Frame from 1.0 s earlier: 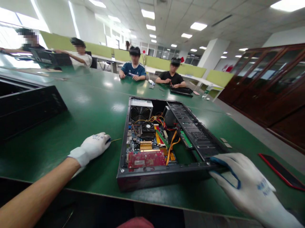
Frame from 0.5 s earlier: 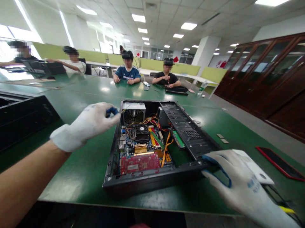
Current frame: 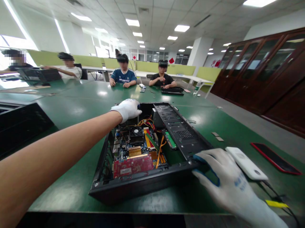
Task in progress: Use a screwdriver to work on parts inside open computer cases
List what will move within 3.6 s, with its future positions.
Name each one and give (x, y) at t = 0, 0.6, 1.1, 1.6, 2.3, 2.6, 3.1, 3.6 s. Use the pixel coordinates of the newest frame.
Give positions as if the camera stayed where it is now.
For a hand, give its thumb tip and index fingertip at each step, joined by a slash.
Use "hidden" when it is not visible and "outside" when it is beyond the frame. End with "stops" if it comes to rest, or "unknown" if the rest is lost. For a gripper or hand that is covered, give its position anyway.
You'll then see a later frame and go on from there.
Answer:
black computer case with red graphics card: (150, 147) (148, 146) (142, 146) (138, 149) (138, 152) stops
black CPU cooler fan with square heatsink: (136, 135) (136, 135) (136, 135) (136, 135) (128, 140) (128, 138) (139, 128) (140, 126)
left hand: (143, 112)/(138, 109) (131, 139)/(131, 135) (119, 166)/(115, 165) (104, 174)/(111, 178) (111, 163)/(120, 145) (110, 164)/(117, 148) (125, 151)/(125, 142) (130, 148)/(131, 140)
right hand: (197, 169)/(197, 159) (194, 170)/(194, 161) (185, 181)/(185, 169) unknown

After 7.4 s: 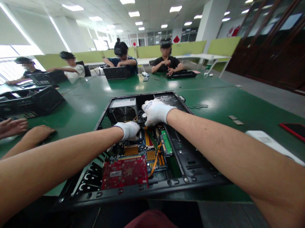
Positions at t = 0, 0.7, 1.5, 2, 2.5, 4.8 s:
black computer case with red graphics card: (145, 144) (145, 144) (144, 145) (147, 141) (142, 144) (34, 141)
black CPU cooler fan with square heatsink: (143, 118) (139, 124) (138, 135) (54, 129) stops
right hand: (146, 125)/(145, 111) (140, 132)/(142, 121) (135, 129)/(136, 117) (209, 145)/(203, 127) (195, 132)/(191, 129) (100, 116)/(104, 122)

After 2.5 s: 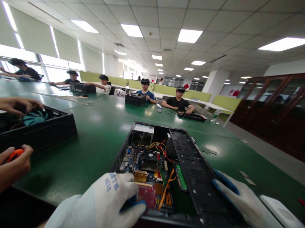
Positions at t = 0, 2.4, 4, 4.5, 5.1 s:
black computer case with red graphics card: (160, 174) (85, 145) hidden (89, 144) (90, 143)
black computer case with loose green RAM stick: (135, 100) (135, 100) (146, 119) (160, 126) (166, 146)
left hand: (138, 207)/(134, 207) (103, 150)/(97, 153) unknown
right hand: (215, 177)/(208, 173) (134, 137)/(132, 142) (148, 117)/(154, 115) (164, 127)/(169, 125) (168, 154)/(176, 152)

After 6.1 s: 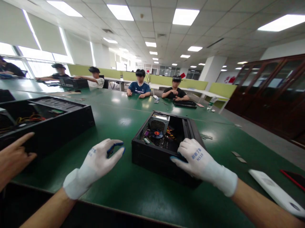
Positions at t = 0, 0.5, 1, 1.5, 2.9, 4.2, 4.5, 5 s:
black computer case with loose green RAM stick: (164, 144) (162, 150) (159, 158) (157, 166) (160, 159) (157, 153) stops
left hand: (124, 149)/(122, 143) (136, 163)/(130, 160) (127, 182)/(123, 177) (129, 182)/(122, 178) (128, 180)/(123, 177) (125, 182)/(125, 178) (124, 184)/(126, 177) (128, 179)/(126, 179)
right hand: (172, 158)/(181, 157) (172, 181)/(184, 178) (174, 199)/(186, 195) (173, 200)/(185, 193) (175, 199)/(186, 192) (176, 197)/(177, 186) (176, 195)/(176, 185) (169, 187)/(178, 185)

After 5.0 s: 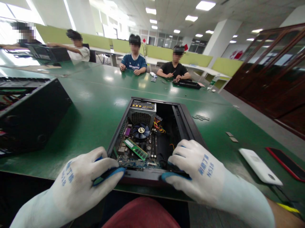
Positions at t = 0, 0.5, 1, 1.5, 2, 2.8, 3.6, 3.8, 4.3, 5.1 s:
black computer case with loose green RAM stick: (153, 142) (158, 143) (158, 144) (158, 144) (160, 143) (159, 144) stops
round CPU fan with blue blades and yellow label: (141, 132) (141, 132) (140, 132) (143, 131) (161, 126) (159, 125) (164, 128) (166, 130) (174, 128) (186, 128)
left hand: (118, 170)/(117, 169) (117, 169)/(117, 169) (118, 169)/(117, 169) (118, 169)/(116, 169) (118, 169)/(116, 168) (117, 169)/(116, 169) (153, 141)/(160, 108) (159, 135)/(160, 112) (155, 134)/(152, 127) (140, 139)/(142, 134)
right hand: (165, 177)/(175, 172) (152, 146)/(156, 137) (146, 142)/(147, 135) (151, 140)/(148, 137) (167, 129)/(167, 127) (161, 130)/(161, 125) (148, 137)/(147, 140) (160, 130)/(163, 135) (170, 121)/(175, 129) (186, 117)/(182, 127)

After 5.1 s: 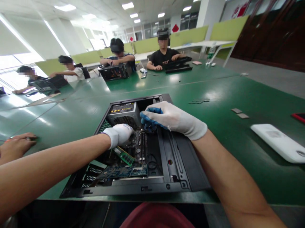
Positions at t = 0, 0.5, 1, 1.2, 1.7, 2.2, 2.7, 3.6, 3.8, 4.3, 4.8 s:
round CPU fan with blue blades and yellow label: (150, 125) (150, 125) (150, 125) (150, 126) (149, 126) (149, 126) (148, 126) (148, 127) (148, 126) (145, 124) (138, 126)
left hand: (129, 143)/(132, 137) (128, 141)/(131, 136) (128, 141)/(130, 136) (128, 141)/(130, 137) (129, 142)/(130, 136) (128, 141)/(131, 135) (130, 141)/(131, 136) (130, 143)/(132, 137) (130, 145)/(131, 138) (137, 137)/(136, 131) (129, 147)/(127, 148)
right hand: (141, 113)/(150, 123) (140, 114)/(151, 123) (140, 114)/(152, 123) (139, 113)/(152, 122) (139, 114)/(151, 123) (139, 114)/(150, 123) (139, 115)/(150, 123) (139, 115)/(150, 124) (139, 116)/(148, 124) (142, 111)/(147, 118) (170, 116)/(167, 109)

